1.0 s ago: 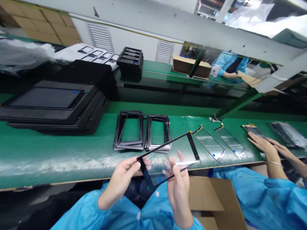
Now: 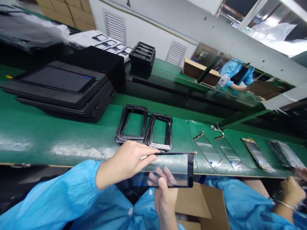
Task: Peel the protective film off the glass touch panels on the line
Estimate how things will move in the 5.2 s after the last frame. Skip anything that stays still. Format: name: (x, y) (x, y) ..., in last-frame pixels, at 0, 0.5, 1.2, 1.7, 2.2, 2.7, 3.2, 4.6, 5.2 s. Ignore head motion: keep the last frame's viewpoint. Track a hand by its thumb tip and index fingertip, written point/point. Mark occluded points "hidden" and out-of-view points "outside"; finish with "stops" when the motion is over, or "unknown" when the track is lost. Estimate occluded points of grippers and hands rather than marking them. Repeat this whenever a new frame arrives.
glass touch panel with black frame: (161, 170) (146, 179) (100, 93) (80, 62) (82, 63) stops
glass touch panel: (208, 150) (208, 150) (208, 150) (208, 150) (198, 156) (187, 177) (163, 179) (163, 167) (165, 180)
black plastic bezel frame: (133, 123) (133, 123) (133, 123) (133, 123) (134, 123) (155, 150) (158, 165) (160, 168) (159, 180)
left hand: (155, 156)/(161, 154) (149, 153)/(153, 154) (76, 77)/(68, 66) (84, 43)/(92, 59) (140, 109)/(138, 107) (146, 130)/(148, 121) (150, 146)/(153, 135) (153, 148)/(153, 137) (149, 157)/(152, 147)
right hand: (161, 177)/(160, 169) (168, 165)/(166, 152) (176, 150)/(175, 144) (192, 160)/(191, 154) (188, 168)/(194, 159) (196, 180)/(206, 168) (172, 176)/(178, 162) (172, 172)/(181, 160) (181, 159)/(177, 157)

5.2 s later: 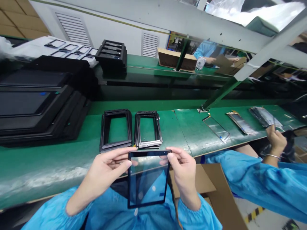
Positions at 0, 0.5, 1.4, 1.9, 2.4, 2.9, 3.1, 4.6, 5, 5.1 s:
glass touch panel: (149, 179) (144, 167) (145, 174) (143, 177) (144, 183) (147, 177) (148, 172) (38, 54) (43, 58) (45, 59)
black plastic bezel frame: (149, 179) (145, 167) (146, 174) (143, 178) (144, 183) (147, 177) (148, 172) (38, 54) (43, 58) (45, 59)
left hand: (134, 160)/(137, 149) (131, 155)/(128, 145) (138, 158)/(145, 152) (146, 160)/(154, 152) (139, 160)/(144, 154) (142, 166)/(146, 154) (131, 155)/(131, 149) (15, 26)/(41, 40) unknown
right hand: (166, 152)/(163, 151) (176, 149)/(168, 156) (168, 160)/(165, 156) (167, 155)/(157, 151) (168, 152)/(159, 162) (165, 152)/(159, 151) (182, 152)/(174, 147) unknown

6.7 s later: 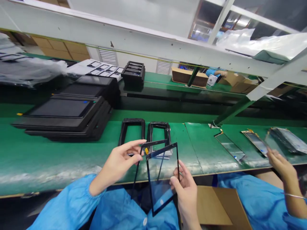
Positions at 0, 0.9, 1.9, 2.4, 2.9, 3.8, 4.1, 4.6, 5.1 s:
glass touch panel: (163, 178) (160, 177) (159, 175) (157, 183) (159, 186) (156, 177) (154, 180) (153, 182) (157, 185)
black plastic bezel frame: (153, 169) (155, 172) (159, 174) (158, 182) (160, 185) (157, 176) (154, 180) (153, 181) (159, 184)
left hand: (143, 155)/(146, 142) (145, 158)/(146, 146) (147, 158)/(147, 146) (148, 166)/(149, 154) (152, 176)/(160, 160) (138, 160)/(137, 152) (148, 165)/(152, 165) (156, 168)/(164, 165) (151, 165)/(154, 161)
right hand: (173, 175)/(178, 163) (169, 176)/(175, 163) (168, 176)/(175, 163) (177, 160)/(175, 153) (163, 169)/(164, 163) (186, 169)/(181, 164) (180, 173)/(178, 170) (172, 169)/(167, 159) (181, 161)/(173, 174)

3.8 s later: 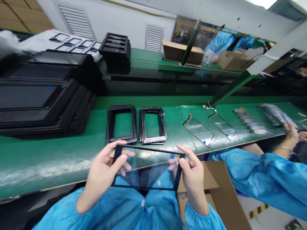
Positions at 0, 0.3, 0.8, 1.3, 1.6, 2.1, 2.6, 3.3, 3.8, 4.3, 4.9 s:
glass touch panel: (148, 168) (146, 171) (145, 173) (147, 177) (150, 180) (154, 168) (151, 170) (88, 130) (8, 104) (19, 97) (19, 97)
black plastic bezel frame: (148, 168) (146, 171) (145, 173) (147, 177) (150, 180) (154, 168) (151, 170) (88, 130) (8, 104) (19, 97) (19, 97)
glass touch panel: (199, 131) (199, 131) (199, 131) (199, 131) (199, 131) (199, 131) (199, 131) (199, 131) (199, 131) (190, 142) (176, 160)
black plastic bezel frame: (121, 125) (121, 125) (121, 125) (121, 125) (121, 125) (121, 125) (121, 125) (121, 125) (121, 125) (119, 127) (143, 151)
left hand: (126, 152)/(124, 143) (138, 156)/(143, 155) (148, 158)/(157, 153) (141, 155)/(146, 150) (143, 159)/(146, 144) (138, 155)/(138, 146) (145, 156)/(152, 147) (75, 142)/(83, 130) (9, 119)/(31, 101) (106, 112)/(105, 110) (128, 135)/(128, 121)
right hand: (181, 155)/(175, 150) (174, 159)/(172, 156) (165, 158)/(159, 147) (175, 147)/(166, 161) (169, 150)/(163, 166) (195, 147)/(180, 145) (175, 155)/(172, 153) (159, 140)/(157, 131) (186, 139)/(183, 135) unknown

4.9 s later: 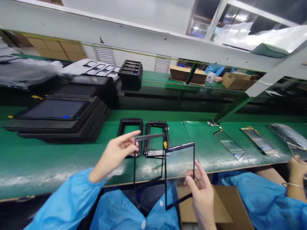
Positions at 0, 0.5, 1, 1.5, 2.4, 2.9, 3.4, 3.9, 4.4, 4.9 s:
glass touch panel: (180, 175) (162, 178) (159, 175) (160, 174) (162, 187) (158, 177) (158, 178) (157, 179) (153, 186) (151, 186)
black plastic bezel frame: (149, 161) (157, 174) (159, 176) (160, 175) (161, 188) (157, 178) (157, 180) (156, 180) (153, 187) (151, 186)
left hand: (137, 145)/(138, 132) (145, 156)/(148, 146) (146, 156)/(147, 145) (148, 155)/(148, 145) (155, 176)/(163, 161) (145, 162)/(140, 154) (144, 164)/(139, 156) (143, 162)/(142, 150) (154, 170)/(159, 171) (152, 163)/(156, 160)
right hand: (189, 174)/(194, 162) (171, 175)/(176, 162) (169, 176)/(175, 163) (171, 176)/(177, 162) (170, 167)/(169, 157) (190, 165)/(183, 171) (190, 168)/(184, 175) (186, 171)/(183, 169) (180, 173)/(177, 173) (180, 164)/(170, 166)

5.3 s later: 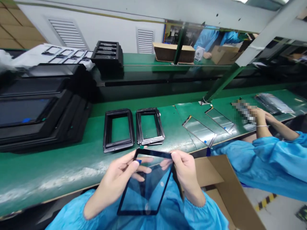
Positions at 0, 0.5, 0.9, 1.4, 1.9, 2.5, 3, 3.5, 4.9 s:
glass touch panel: (146, 182) (152, 175) (151, 166) (150, 173) (126, 140) (6, 87) (20, 85) stops
black plastic bezel frame: (146, 182) (152, 175) (151, 166) (150, 173) (126, 140) (6, 87) (20, 85) stops
glass touch panel: (199, 131) (199, 131) (199, 131) (199, 131) (199, 131) (199, 131) (193, 141) hidden (141, 175)
black plastic bezel frame: (119, 130) (119, 130) (119, 130) (119, 130) (119, 130) (119, 130) (117, 131) (118, 136) (151, 167)
left hand: (140, 159)/(146, 154) (144, 160)/(147, 150) (134, 152)/(133, 144) (153, 159)/(156, 155) (108, 155)/(110, 136) (44, 88)/(41, 85) (105, 114)/(103, 113) (107, 117)/(109, 108) (135, 153)/(137, 140)
right hand: (172, 150)/(165, 162) (180, 145)/(171, 144) (177, 153)/(177, 147) (171, 157)/(170, 155) (161, 138)/(163, 130) (188, 144)/(182, 133) (183, 154)/(186, 142) unknown

